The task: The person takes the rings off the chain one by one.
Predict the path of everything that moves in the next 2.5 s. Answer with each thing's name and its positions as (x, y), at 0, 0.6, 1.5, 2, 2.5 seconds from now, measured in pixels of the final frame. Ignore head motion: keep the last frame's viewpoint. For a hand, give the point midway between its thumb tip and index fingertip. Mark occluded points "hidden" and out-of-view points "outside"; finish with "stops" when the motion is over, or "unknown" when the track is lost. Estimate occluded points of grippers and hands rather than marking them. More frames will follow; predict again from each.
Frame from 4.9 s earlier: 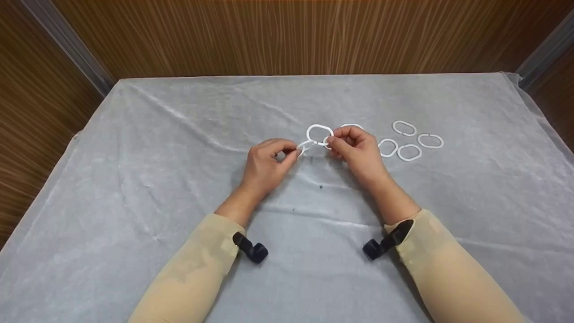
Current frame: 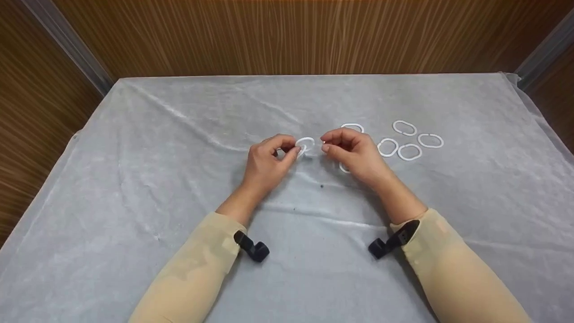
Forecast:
left hand: (304, 145) (308, 149) (308, 149) (311, 155) (312, 158)

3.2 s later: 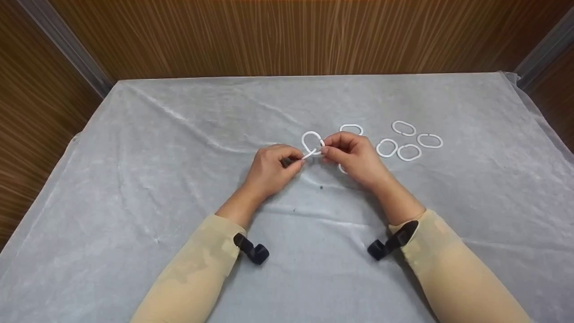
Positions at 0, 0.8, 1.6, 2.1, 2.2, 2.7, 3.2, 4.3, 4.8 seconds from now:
white plastic ring: (312, 143) (313, 144) (312, 148) (314, 151) (315, 152) (314, 157) stops
left hand: (308, 158) (308, 155) (305, 148) stops

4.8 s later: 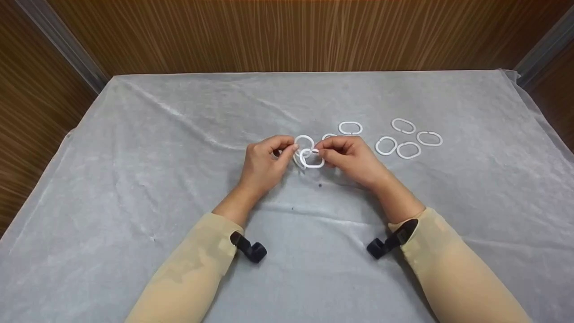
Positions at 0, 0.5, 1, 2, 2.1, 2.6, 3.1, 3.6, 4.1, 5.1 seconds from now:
white plastic ring: (304, 145) (301, 143) (292, 134) (290, 131) (290, 131) (289, 131) (290, 131) (290, 131) (292, 132) (306, 146)
white plastic ring: (300, 160) (299, 158) (293, 150) (290, 147) (290, 147) (291, 147) (292, 147) (291, 147) (293, 149) (302, 162)
left hand: (302, 143) (299, 141) (290, 134) (287, 131) (287, 131) (288, 130) (288, 131) (288, 131) (289, 131) (304, 141)

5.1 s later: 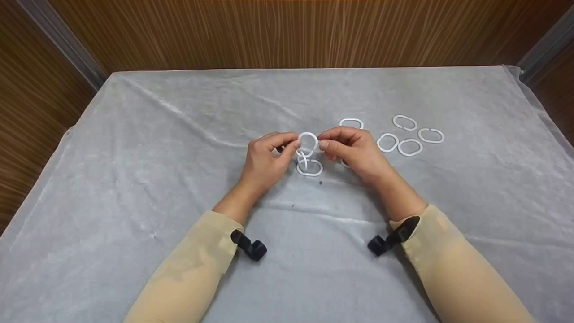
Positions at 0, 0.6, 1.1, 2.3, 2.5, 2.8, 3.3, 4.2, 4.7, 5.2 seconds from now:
white plastic ring: (307, 144) (311, 149) (311, 150) (317, 129) stops
white plastic ring: (302, 160) (306, 166) (307, 166) (309, 144) stops
right hand: (324, 140) (324, 142) (324, 144) (334, 132) stops

